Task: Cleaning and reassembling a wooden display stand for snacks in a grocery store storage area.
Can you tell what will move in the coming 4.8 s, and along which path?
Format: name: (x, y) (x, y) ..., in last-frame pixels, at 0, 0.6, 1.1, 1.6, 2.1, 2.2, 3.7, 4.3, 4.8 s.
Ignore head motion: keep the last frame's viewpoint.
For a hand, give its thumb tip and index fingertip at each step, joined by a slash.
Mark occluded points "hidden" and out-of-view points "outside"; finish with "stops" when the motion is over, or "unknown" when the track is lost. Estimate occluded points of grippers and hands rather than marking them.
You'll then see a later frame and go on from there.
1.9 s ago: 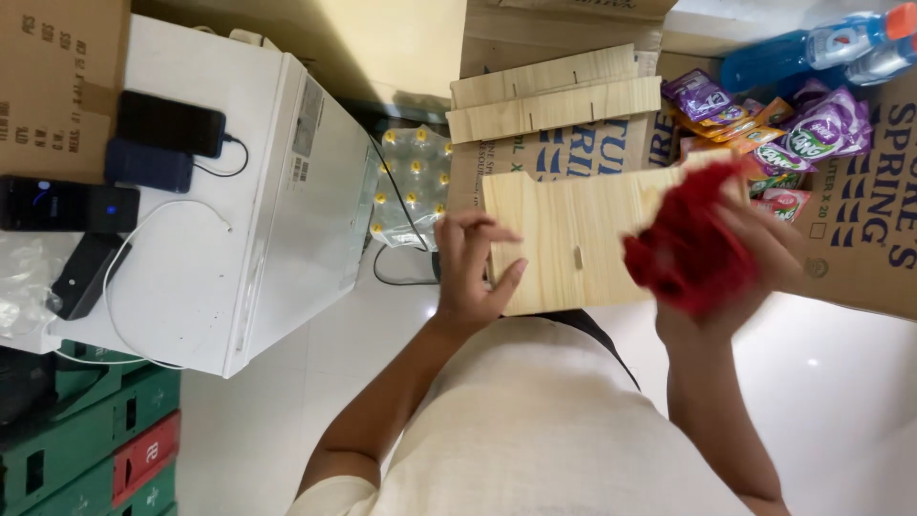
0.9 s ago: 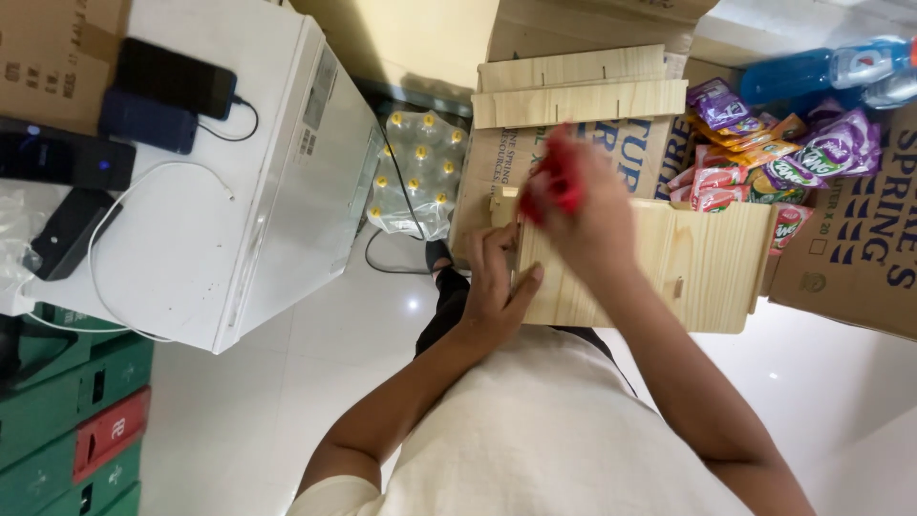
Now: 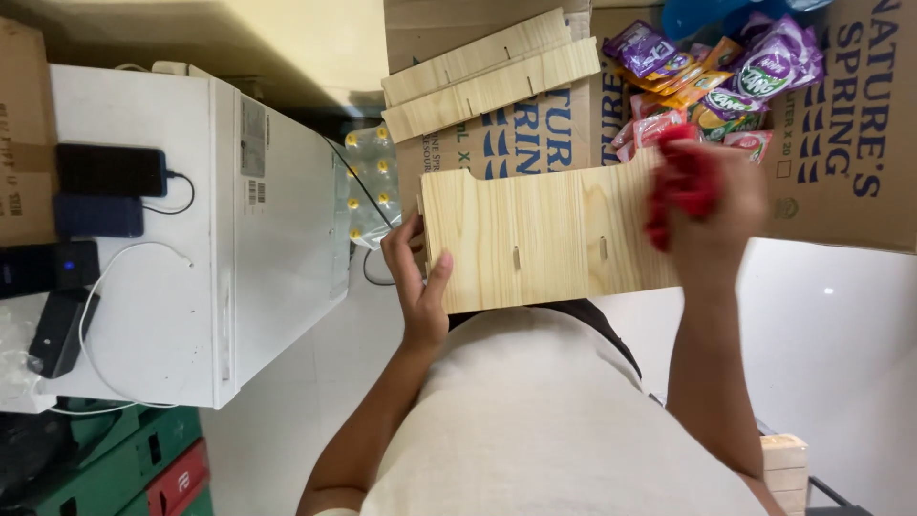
red cloth: (682, 183) (796, 139) (741, 140) (689, 98) (490, 152) (493, 152) (450, 261) (479, 188) (472, 193)
wooden display stand: (559, 234) (581, 154) (551, 177) (532, 148) (530, 148) (531, 150) (519, 196) (533, 198) (528, 189)
left hand: (449, 256)/(419, 213) (451, 203)/(402, 122) (367, 180)/(391, 153) (441, 146)/(414, 128) (432, 190)/(412, 144) (433, 190)/(415, 147) (426, 244)/(398, 196) (416, 222)/(407, 211) (450, 125)/(440, 78)
right hand: (667, 184)/(683, 149) (779, 157)/(836, 116) (747, 121)/(759, 108) (716, 97)/(716, 80) (482, 187)/(501, 136) (483, 177)/(503, 135) (445, 284)/(465, 258) (463, 218)/(487, 167) (457, 195)/(482, 169)

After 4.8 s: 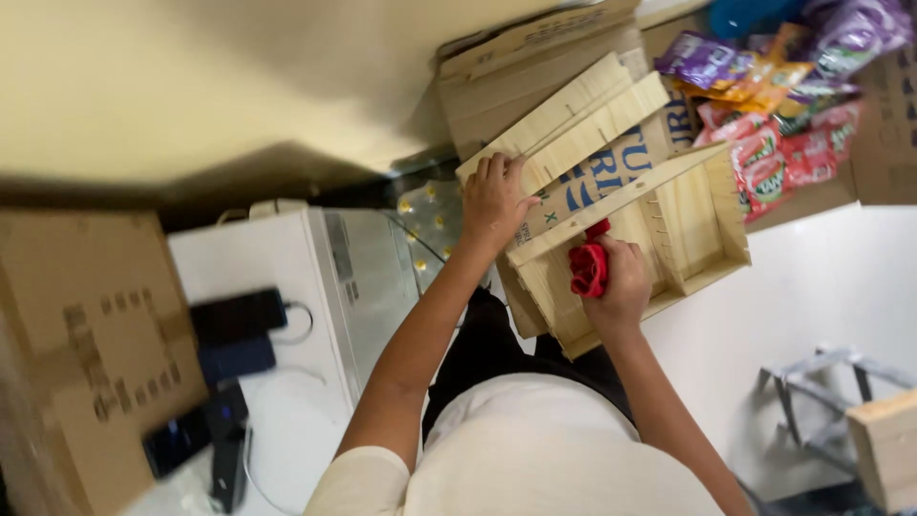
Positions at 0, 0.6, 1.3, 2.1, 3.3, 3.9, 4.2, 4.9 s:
red cloth: (587, 265) (551, 258) (596, 239) (753, 333) (780, 311) (796, 279) (592, 424) (729, 354)
wooden display stand: (638, 244) (600, 231) (602, 244) stops
slotted wooden slat: (587, 136) (578, 138) (552, 124) (768, 239) (700, 335) (634, 296) (568, 275) (649, 281)
left hand: (539, 200)/(521, 162) (524, 199)/(516, 166) (505, 191)/(508, 158) (660, 399)/(689, 378) (699, 373)/(678, 293) (615, 325)/(615, 302) (556, 286)/(557, 260) (646, 289)/(638, 287)
right hand: (570, 268)/(594, 241) (539, 260)/(557, 234) (568, 240)/(622, 228) (725, 316)/(751, 310) (741, 296)/(791, 283) (788, 291)/(793, 271) (574, 430)/(577, 405) (765, 346)/(758, 350)

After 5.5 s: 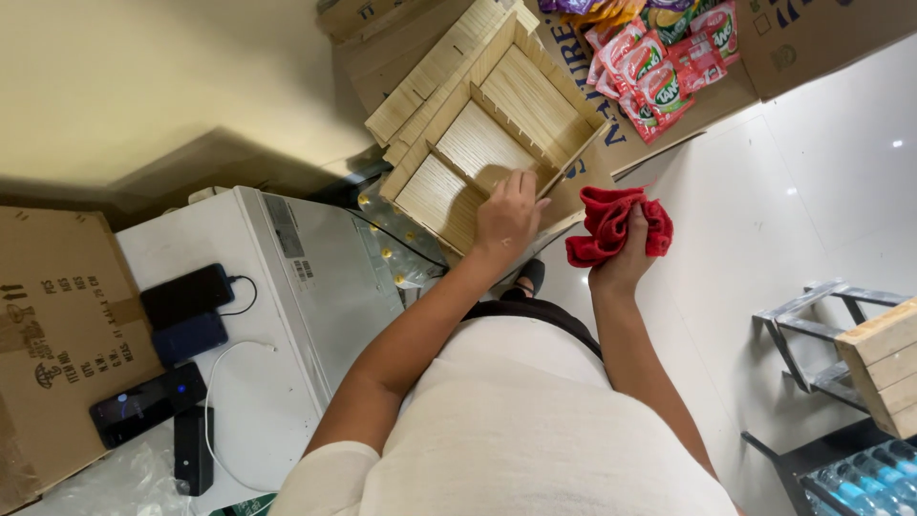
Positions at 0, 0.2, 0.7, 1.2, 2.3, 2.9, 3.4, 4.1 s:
red cloth: (618, 226) (605, 217) (598, 217) (518, 164) (458, 92) (526, 126) (566, 173) (398, 285)
slotted wooden slat: (545, 183) (541, 176) (537, 181) (515, 196) stops
slotted wooden slat: (449, 89) (449, 89) (449, 89) (449, 89) (429, 86) (559, 46) (611, 79) (306, 281)
left hand: (547, 200)/(531, 187) (533, 189)/(529, 192) (529, 194)/(524, 192) (431, 169)/(430, 158) (397, 113)/(391, 105) (475, 185)/(496, 111) (536, 238)/(543, 195) (318, 326)/(303, 271)
right hand: (641, 201)/(639, 211) (626, 193)/(625, 204) (618, 193)/(617, 204) (521, 147)/(534, 122) (454, 74)/(471, 62) (503, 98)/(546, 66) (517, 182)/(639, 113) (381, 300)/(390, 281)

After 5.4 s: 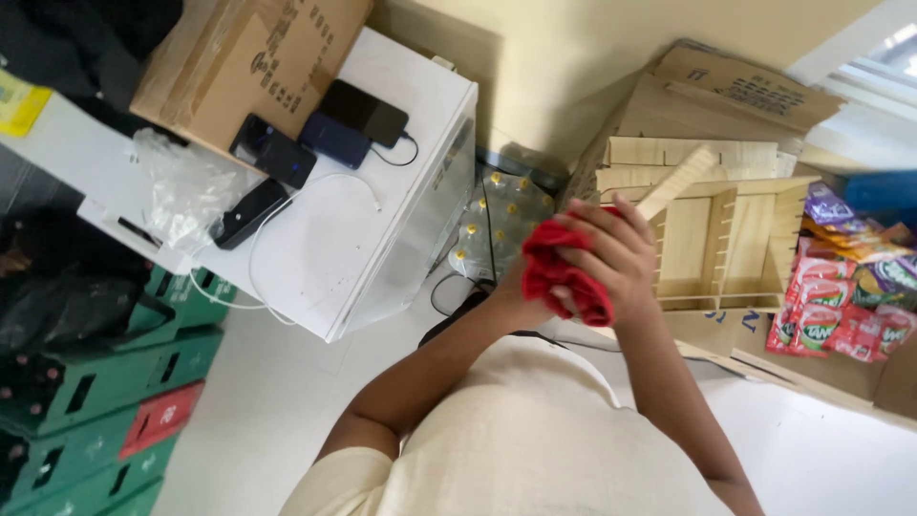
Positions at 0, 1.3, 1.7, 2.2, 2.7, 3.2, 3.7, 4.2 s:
red cloth: (565, 268) (795, 289) (749, 285) (894, 387) (806, 358) (797, 346) (749, 324) (749, 334)
slotted wooden slat: (623, 222) (717, 247) (752, 243) (714, 220) (734, 273) (714, 281) (717, 275) (710, 279)
left hand: (558, 242)/(577, 229) (692, 239)/(699, 234) (689, 240)/(710, 240) (676, 240)/(680, 230) (710, 279)/(712, 274) (687, 282)/(693, 277) (680, 283)/(685, 281) (675, 278)/(689, 280)
right hand: (542, 287)/(554, 255) (796, 253)/(820, 272) (741, 249)/(767, 272) outside (828, 341)/(835, 349) (814, 330)/(816, 340) (757, 306)/(764, 316) (761, 317)/(766, 329)

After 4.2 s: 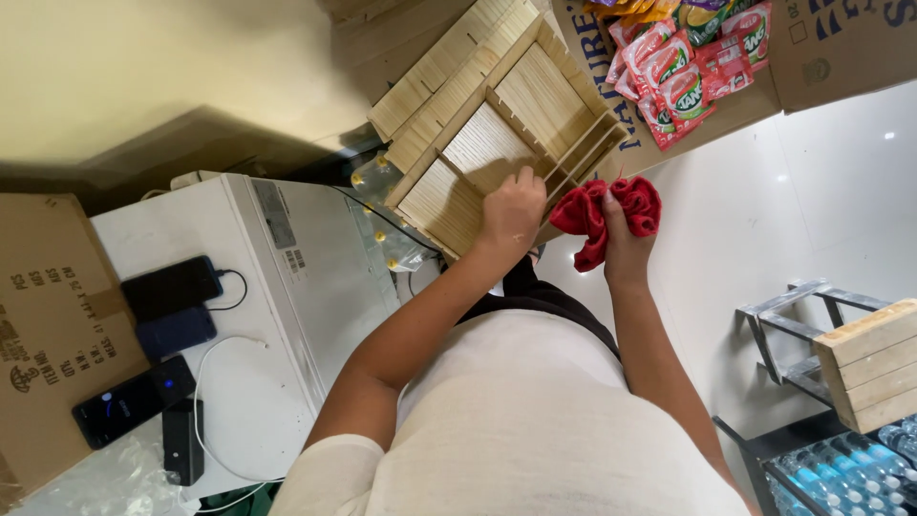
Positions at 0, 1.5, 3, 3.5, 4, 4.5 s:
red cloth: (605, 215) (507, 208) (468, 135) (539, 179) (553, 208) (675, 192)
wooden display stand: (504, 155) (491, 148) (487, 170) stops
slotted wooden slat: (546, 179) (529, 194) stops
slotted wooden slat: (458, 93) (458, 93) (425, 93) (560, 99) (562, 110) (560, 146)
left hand: (523, 195)/(532, 192) (452, 258)/(445, 247) (359, 160)/(353, 138) (478, 267)/(507, 226) (516, 153)/(515, 161) (555, 185)/(543, 201)
right hand: (602, 194)/(616, 195) (501, 187)/(511, 184) (460, 131)/(479, 112) (502, 192)/(545, 158) (498, 228)/(548, 186) (668, 171)/(682, 170)

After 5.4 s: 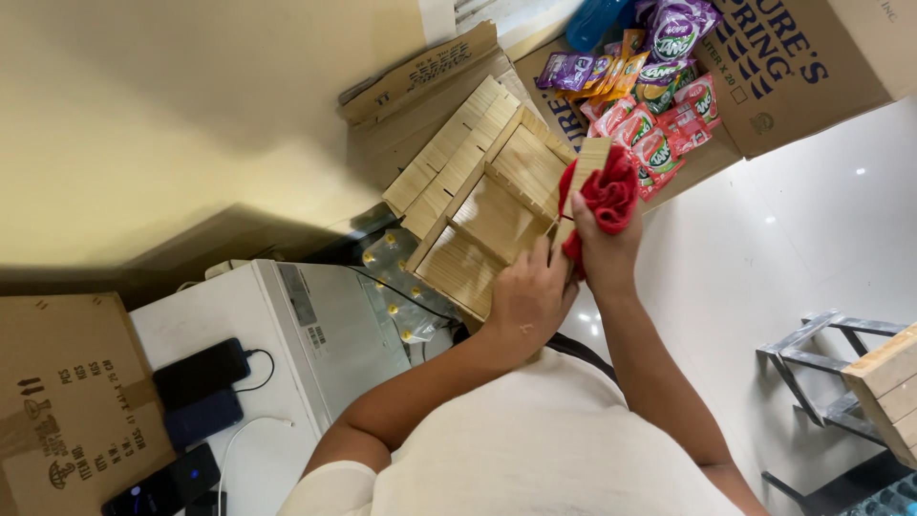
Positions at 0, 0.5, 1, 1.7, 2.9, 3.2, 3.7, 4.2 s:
red cloth: (605, 198) (644, 197) (629, 202) (700, 180) (633, 217) (630, 212) (624, 209) (619, 209)
slotted wooden slat: (567, 229) (581, 242) (574, 249) (521, 213) (537, 222) stops
left hand: (567, 274)/(558, 251) (569, 257)/(563, 255) (549, 258)/(564, 263) (500, 233)/(495, 239) (529, 240)/(525, 243) (531, 238)/(529, 244) (528, 238)/(530, 243) (525, 244)/(530, 242)
right hand: (567, 197)/(599, 187) (644, 175)/(652, 182) (639, 176)/(643, 170) (686, 172)/(724, 159) (617, 207)/(637, 207) (615, 201)/(635, 201) (607, 199)/(629, 197) (599, 198)/(621, 197)

